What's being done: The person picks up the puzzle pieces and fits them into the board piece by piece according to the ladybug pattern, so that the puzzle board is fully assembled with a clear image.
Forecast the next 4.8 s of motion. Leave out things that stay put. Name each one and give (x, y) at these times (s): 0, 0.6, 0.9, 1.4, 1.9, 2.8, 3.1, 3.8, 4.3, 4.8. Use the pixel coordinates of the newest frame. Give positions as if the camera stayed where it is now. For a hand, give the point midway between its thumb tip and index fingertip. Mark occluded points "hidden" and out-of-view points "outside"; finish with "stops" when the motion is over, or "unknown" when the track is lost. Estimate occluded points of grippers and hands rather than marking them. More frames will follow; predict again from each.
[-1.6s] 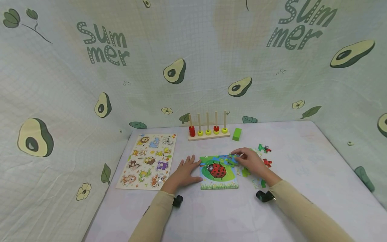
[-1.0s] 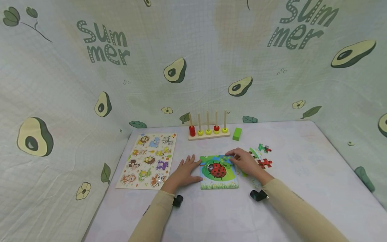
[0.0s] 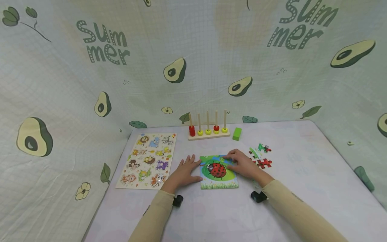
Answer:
right hand: (227, 164) (227, 165) (226, 165) (226, 167) (226, 166) (217, 167) (217, 168) (220, 165) (227, 164) (235, 163)

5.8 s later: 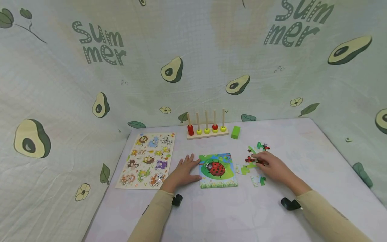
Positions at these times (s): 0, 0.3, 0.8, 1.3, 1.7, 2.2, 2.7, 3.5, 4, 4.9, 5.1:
right hand: (258, 162) (262, 161) (265, 161) (266, 160) (266, 161) (266, 160) (269, 155) (267, 147) (269, 148) stops

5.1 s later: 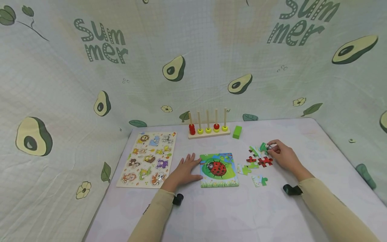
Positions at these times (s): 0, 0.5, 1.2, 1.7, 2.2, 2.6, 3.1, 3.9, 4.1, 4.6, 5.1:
green puzzle piece with ladybug head: (265, 148) (262, 151) (247, 159) (236, 163) (225, 167) (215, 167) (209, 168) stops
right hand: (272, 148) (269, 150) (253, 159) (242, 165) (230, 168) (221, 170) (213, 170) (210, 170) (209, 172) stops

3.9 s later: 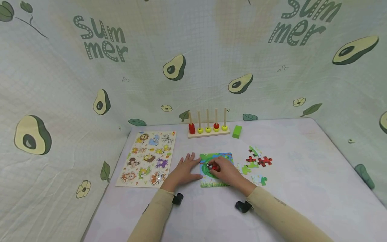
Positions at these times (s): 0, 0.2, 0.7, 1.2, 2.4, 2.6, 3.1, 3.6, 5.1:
right hand: (210, 170) (209, 172) (208, 172) (207, 173) (210, 170) (212, 170) (223, 169) (243, 164) (268, 161)

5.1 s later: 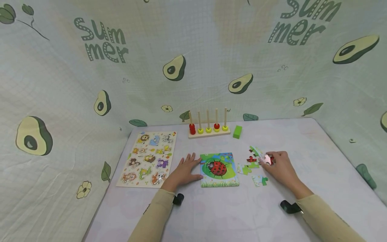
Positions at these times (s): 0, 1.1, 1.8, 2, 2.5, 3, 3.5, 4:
red puzzle piece with black spots: (267, 159) (266, 156) (262, 156) (260, 155) (255, 157) (248, 160) (238, 163) (228, 166)
right hand: (269, 161) (269, 155) (268, 156) (267, 156) (260, 158) (252, 161) (241, 165) (231, 168)

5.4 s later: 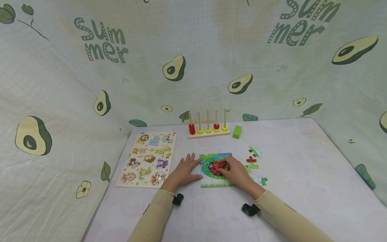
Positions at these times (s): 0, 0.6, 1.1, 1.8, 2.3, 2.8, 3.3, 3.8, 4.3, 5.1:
right hand: (220, 169) (216, 172) (216, 172) (216, 173) (217, 172) (221, 171) (230, 171) (242, 168) (252, 165) (255, 162)

